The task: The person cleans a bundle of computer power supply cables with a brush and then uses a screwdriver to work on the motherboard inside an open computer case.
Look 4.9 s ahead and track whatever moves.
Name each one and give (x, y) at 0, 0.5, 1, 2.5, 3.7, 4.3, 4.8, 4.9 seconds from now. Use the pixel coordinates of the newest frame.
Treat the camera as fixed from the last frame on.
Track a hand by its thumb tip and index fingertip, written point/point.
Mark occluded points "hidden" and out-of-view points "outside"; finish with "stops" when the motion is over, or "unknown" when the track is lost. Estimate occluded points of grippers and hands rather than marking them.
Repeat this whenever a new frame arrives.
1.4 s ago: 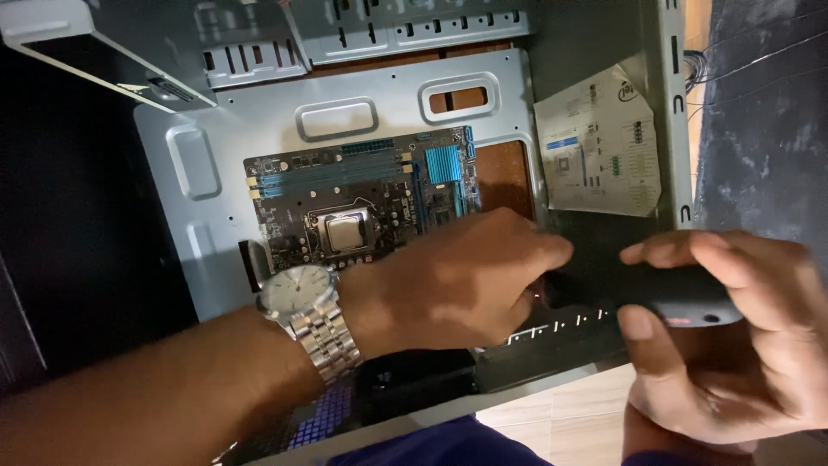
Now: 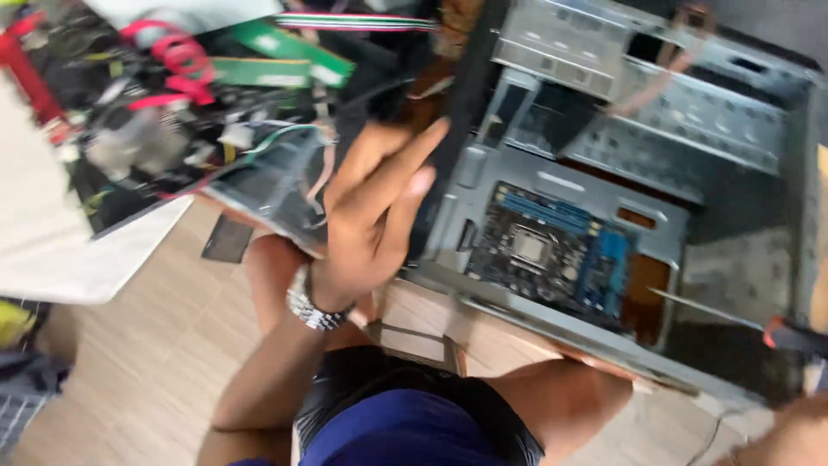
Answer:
screwdriver with black and red handle: hidden hidden hidden (685, 372) (603, 453) (607, 447) (615, 450) (618, 451)
left hand: (426, 175)/(440, 124) (366, 193)/(372, 192) (363, 230)/(358, 212) (470, 260)/(487, 261) (641, 417)/(644, 403) (597, 318)/(634, 314) (616, 323)/(635, 315) (614, 322)/(635, 313)

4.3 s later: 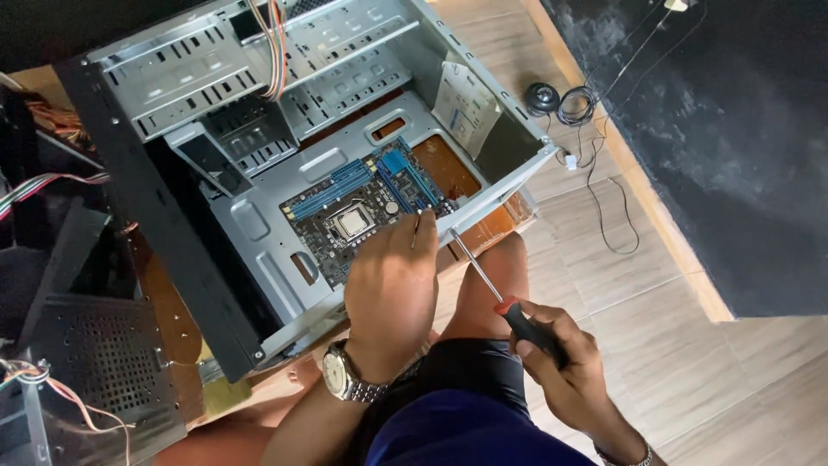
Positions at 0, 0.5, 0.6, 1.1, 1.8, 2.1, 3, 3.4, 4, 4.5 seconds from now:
screwdriver with black and red handle: (506, 307) (513, 302) (512, 303) (523, 299) (515, 314) (511, 304) (520, 303) (525, 300) (529, 301) (535, 302)
left hand: (411, 240)/(426, 213) (425, 229)/(428, 212) (423, 230)/(426, 211) (433, 231)/(428, 212) (437, 234)/(441, 201) (438, 234)/(440, 206) (444, 230)/(441, 206) (447, 223)/(450, 204) (498, 276)/(458, 218) (440, 242)/(454, 224)
right hand: (520, 340)/(515, 304) (543, 312)/(515, 307) (526, 325)/(519, 306) (526, 321)/(551, 307) (540, 339)/(523, 315) (535, 330)/(521, 306) (536, 327)/(537, 313) (554, 327)/(553, 307) (533, 330)/(552, 308) (542, 326)/(564, 322)

